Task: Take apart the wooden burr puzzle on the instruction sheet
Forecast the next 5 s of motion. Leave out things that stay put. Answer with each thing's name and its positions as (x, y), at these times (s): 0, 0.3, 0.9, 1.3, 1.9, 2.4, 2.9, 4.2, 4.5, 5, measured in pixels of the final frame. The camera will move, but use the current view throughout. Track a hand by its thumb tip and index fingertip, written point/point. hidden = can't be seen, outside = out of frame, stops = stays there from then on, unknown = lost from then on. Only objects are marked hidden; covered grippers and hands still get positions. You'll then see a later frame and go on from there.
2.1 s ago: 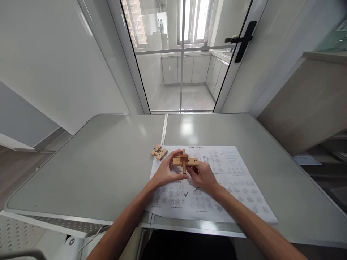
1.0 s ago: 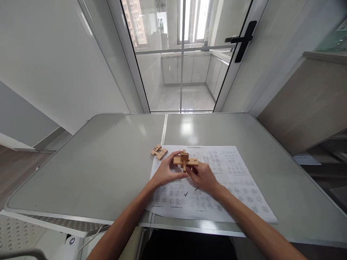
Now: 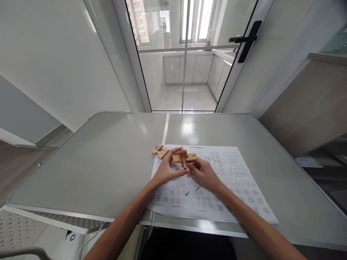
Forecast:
wooden puzzle piece with side notch: (184, 158) (184, 160) (188, 165) (186, 161) (186, 163) (182, 164) (186, 161) stops
left hand: (189, 172)/(182, 149) (189, 171)/(181, 148) (184, 159)/(184, 160) (182, 157)/(181, 156) (191, 171)/(183, 149) (191, 172)/(182, 147) (189, 169)/(182, 147) (189, 171)/(182, 149) stops
right hand: (186, 164)/(184, 164) (197, 153)/(196, 154) (192, 156)/(191, 156) (192, 157)/(189, 159) (190, 159)/(188, 160) (188, 164)/(185, 164) (190, 160)/(190, 158) (194, 158)/(190, 159) stops

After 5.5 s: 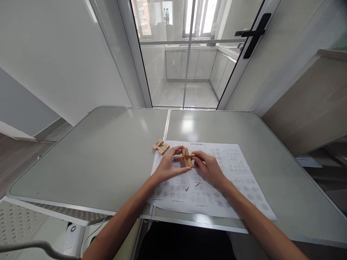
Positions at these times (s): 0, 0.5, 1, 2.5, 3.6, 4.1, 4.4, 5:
wooden puzzle piece with side notch: (187, 159) (185, 154) (166, 141) (173, 150) stops
slotted wooden puzzle piece: (186, 155) (185, 156) (184, 157) (186, 158) (181, 155) (181, 155) (181, 155) (175, 149)
notched wooden puzzle bar: (182, 157) (181, 158) (182, 158) (185, 157) (188, 153) (190, 153) (190, 153) (191, 148)
left hand: (191, 170)/(186, 148) (190, 166)/(182, 143) (173, 146)/(160, 135) (188, 171)/(185, 143) (187, 166)/(183, 144) (186, 166)/(183, 144) (186, 164)/(181, 143) (181, 157)/(173, 139)
right hand: (194, 157)/(190, 157) (193, 157)/(189, 158) (192, 158)/(189, 159) (192, 156)/(190, 158) (196, 151)/(196, 157) (197, 150)/(197, 157) (198, 150)/(193, 151) (197, 150)/(196, 149)

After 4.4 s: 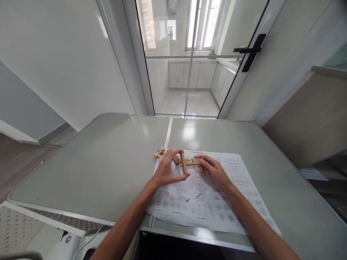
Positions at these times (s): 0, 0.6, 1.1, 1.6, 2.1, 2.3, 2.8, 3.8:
slotted wooden puzzle piece: (183, 163) (177, 157) (176, 157) (176, 157) (177, 158) (178, 157) (177, 154) (175, 156)
notched wooden puzzle bar: (192, 162) (193, 157) (188, 159) (187, 159) (186, 159) (185, 158) (182, 156) (180, 155)
left hand: (188, 173)/(183, 151) (183, 165)/(175, 147) (182, 163)/(176, 148) (181, 162)/(176, 149) (182, 164)/(177, 150) (182, 164)/(176, 148) (185, 165)/(186, 160) (186, 176)/(188, 175)
right hand: (200, 159)/(195, 159) (199, 158)/(198, 157) (193, 166)/(191, 160) (192, 167)/(189, 159) (191, 167)/(189, 160) (190, 166)/(188, 159) (193, 167)/(188, 160) (192, 172)/(189, 174)

